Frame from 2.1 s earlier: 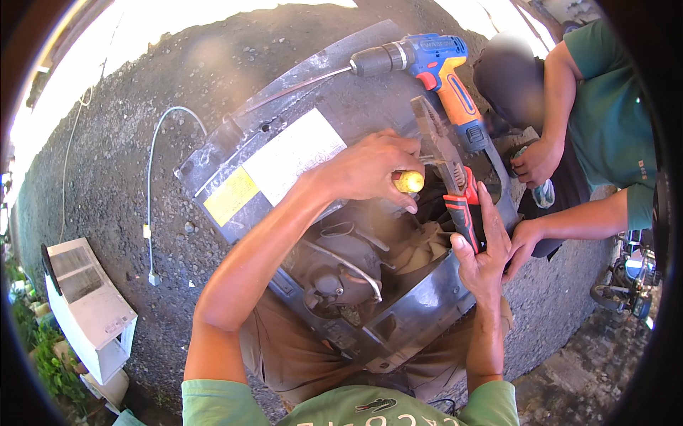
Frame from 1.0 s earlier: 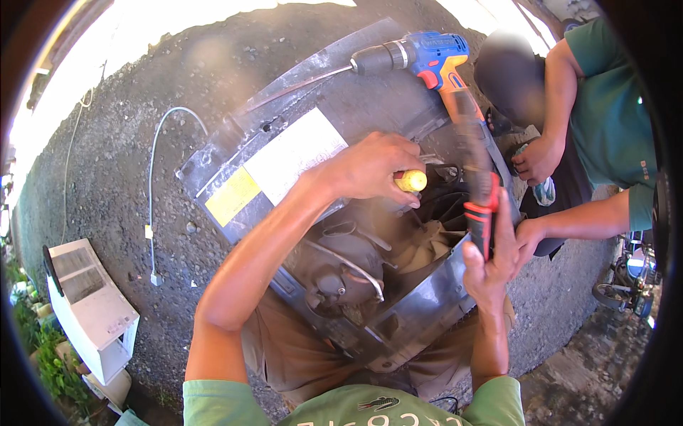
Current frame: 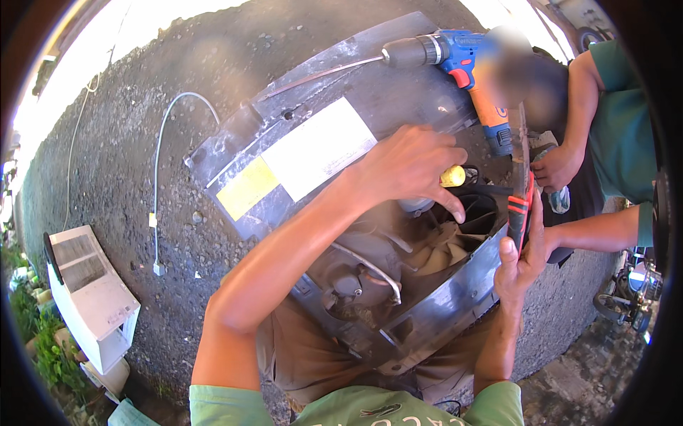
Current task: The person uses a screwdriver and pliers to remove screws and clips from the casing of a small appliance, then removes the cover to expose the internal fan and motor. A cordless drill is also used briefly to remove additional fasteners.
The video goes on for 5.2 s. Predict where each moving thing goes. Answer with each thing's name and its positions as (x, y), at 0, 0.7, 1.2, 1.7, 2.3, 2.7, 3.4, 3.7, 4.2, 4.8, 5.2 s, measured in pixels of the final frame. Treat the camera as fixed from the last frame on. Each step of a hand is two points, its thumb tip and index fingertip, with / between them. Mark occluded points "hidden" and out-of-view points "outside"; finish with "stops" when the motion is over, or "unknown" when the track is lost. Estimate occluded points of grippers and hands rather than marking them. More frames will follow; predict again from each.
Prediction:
yellow and red screwdriver: (451, 177) (456, 173) (451, 174) (451, 173) (448, 175) (450, 172) (446, 172) (445, 174) (589, 124) (444, 173) (420, 194)
pliers with red and black handles: (520, 190) (588, 176) (519, 190) (491, 185) (472, 180) (481, 182) (527, 196) (522, 200) (514, 205) (520, 199) (514, 202)
left hand: (457, 219)/(450, 162) (464, 213)/(452, 162) (455, 213)/(443, 167) (456, 213)/(438, 166) (453, 211)/(436, 165) (452, 207)/(435, 162) (457, 187)/(439, 163) (477, 175)/(458, 167) (597, 137)/(581, 123) (444, 189)/(463, 159) (426, 202)/(441, 187)
right hand: (503, 237)/(537, 193) (549, 232)/(567, 180) (504, 230)/(531, 185) (485, 233)/(525, 187) (486, 230)/(521, 181) (482, 231)/(511, 187) (515, 239)/(535, 208) (507, 235)/(528, 205) (501, 235)/(526, 205) (506, 236)/(528, 205) (499, 238)/(526, 207)

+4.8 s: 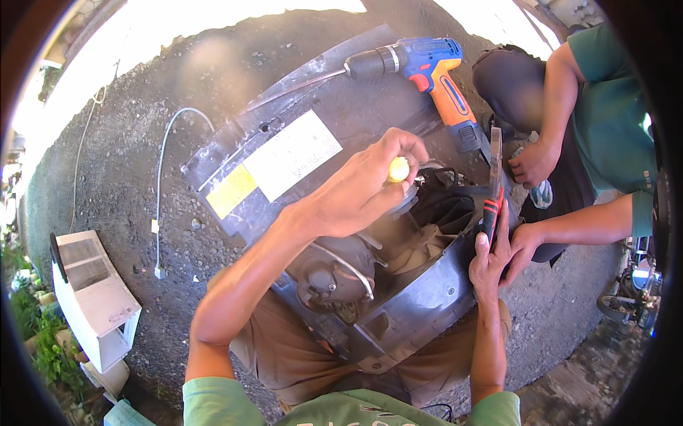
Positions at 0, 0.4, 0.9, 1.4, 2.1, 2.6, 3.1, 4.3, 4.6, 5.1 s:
yellow and red screwdriver: (397, 169) (376, 190) (363, 214) (364, 216) (362, 223) (361, 212) hidden (371, 211) (370, 206) (396, 195)
pliers with red and black handles: (494, 195) (488, 198) (482, 199) (480, 212) (481, 215) (464, 210) (391, 220) (397, 217) (418, 216) (476, 196)
left hand: (400, 184)/(414, 155) (386, 198)/(393, 182) (374, 222)/(381, 207) (371, 233)/(374, 222) (370, 236)/(375, 225) (375, 216)/(378, 205) (380, 219)/(389, 203) (379, 217)/(388, 203) (379, 217)/(380, 205) (425, 203)/(396, 201)
right hand: (479, 232)/(505, 201) (473, 234)/(502, 203) (466, 239)/(499, 203) (460, 252)/(497, 215) (460, 254)/(498, 217) (447, 254)/(491, 212) (403, 263)/(420, 216) (407, 258)/(423, 212) (425, 258)/(454, 213) (463, 234)/(492, 199)

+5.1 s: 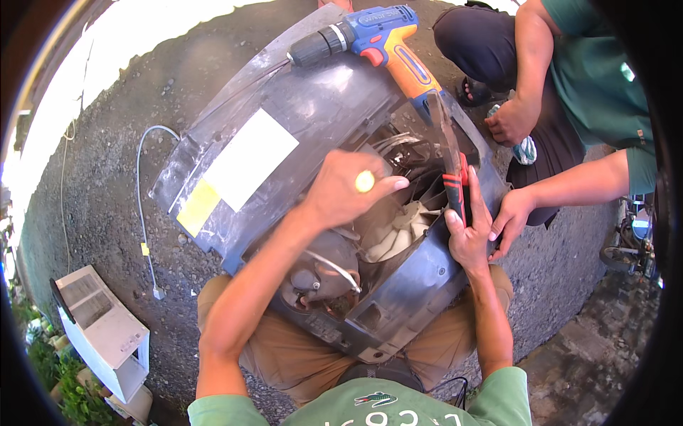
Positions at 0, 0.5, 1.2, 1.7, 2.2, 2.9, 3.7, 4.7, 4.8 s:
yellow and red screwdriver: (365, 181) (353, 204) (296, 188) (351, 212) (339, 197) (331, 199) (370, 157) (369, 132) (372, 132)
pliers with red and black handles: (454, 167) (463, 172) (461, 171) (469, 184) (466, 188) (443, 172) (466, 163) stops
left hand: (397, 184)/(366, 187) (387, 204)/(361, 202) (317, 208)/(301, 187) (376, 266)/(372, 246) (364, 242)/(349, 219) (350, 210)/(347, 185) (380, 186)/(379, 148) (382, 156)/(369, 123) (386, 157)/(372, 126)
right hand: (445, 209)/(472, 168) (447, 216)/(477, 175) (448, 216)/(475, 174) (450, 226)/(482, 185) (446, 233)/(480, 189) (436, 219)/(468, 171) (456, 209)/(482, 167) stops

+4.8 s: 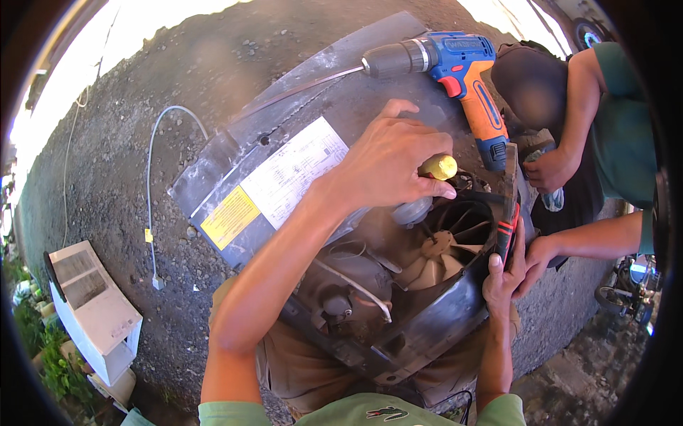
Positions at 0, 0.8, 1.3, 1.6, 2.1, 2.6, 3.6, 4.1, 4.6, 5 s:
yellow and red screwdriver: (437, 167) (446, 171) (443, 172) (438, 185) (429, 196) (429, 197) (420, 206) (426, 203) stops
pliers with red and black handles: (509, 213) (509, 211) (509, 211) (505, 212) (503, 210) (501, 209) stops
left hand: (446, 197)/(438, 160) (454, 202)/(448, 163) (451, 202)/(446, 167) (444, 213)/(442, 179) (433, 221)/(442, 190) (427, 218)/(436, 188) (416, 229)/(431, 198) (422, 226)/(435, 192) (431, 228)/(433, 191) (423, 228)/(436, 194)
right hand: (494, 255)/(523, 218) (493, 253)/(522, 218) (493, 254)/(521, 218) (488, 254)/(522, 217) (488, 252)/(516, 217) (486, 250)/(515, 215) stops

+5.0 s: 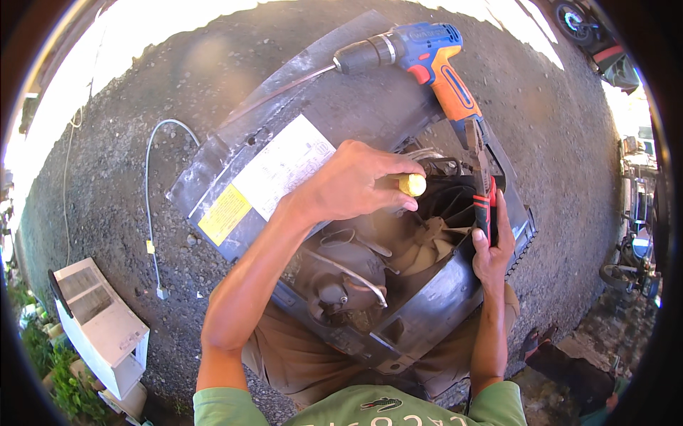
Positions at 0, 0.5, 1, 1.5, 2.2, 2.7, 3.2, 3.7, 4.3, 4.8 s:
yellow and red screwdriver: (410, 184) (412, 181) (407, 179) (410, 180) (402, 188) (396, 193) (396, 191) (388, 196) (390, 193) (404, 189)
pliers with red and black handles: (482, 186) (485, 187) (480, 185) (480, 186) (480, 188) (478, 209) (467, 212) (404, 195) (413, 201) (494, 202)
left hand: (406, 209)/(415, 176) (413, 205)/(417, 172) (407, 201)/(412, 167) (408, 204)/(417, 172) (401, 211)/(415, 182) (396, 217)/(404, 183) (393, 215)/(405, 181) (389, 215)/(400, 178) (384, 213)/(398, 181) (400, 208)/(408, 182)
right hand: (471, 228)/(499, 191) (473, 228)/(500, 192) (468, 228)/(497, 191) (470, 230)/(498, 192) (469, 231)/(497, 192) (460, 265)/(506, 214) (429, 264)/(488, 220) (414, 257)/(435, 202) (420, 250)/(446, 197) (479, 241)/(505, 205)

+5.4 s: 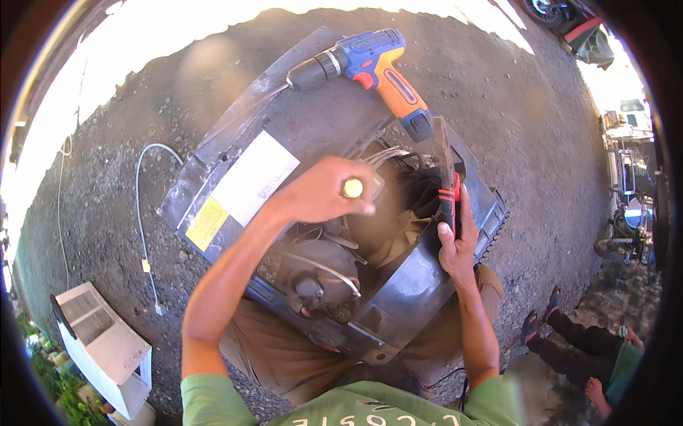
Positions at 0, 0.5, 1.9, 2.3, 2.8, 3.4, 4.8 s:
yellow and red screwdriver: (352, 189) (352, 184) (297, 244) (308, 242) (328, 216) (347, 198) (370, 180)
pliers with red and black handles: (447, 183) (440, 180) (469, 189) (465, 192) (461, 195) (473, 192) (468, 183)
left hand: (379, 210)/(367, 202) (372, 167)/(354, 188) (278, 314)/(264, 324) (316, 315)/(284, 325) (367, 271)/(330, 279) (405, 220)/(379, 228) (392, 207)/(362, 195)
right hand: (438, 222)/(463, 186) (432, 221)/(459, 183) (456, 232)/(472, 200) (453, 234)/(473, 200) (450, 236)/(468, 201) (458, 234)/(475, 203) (457, 226)/(480, 187)

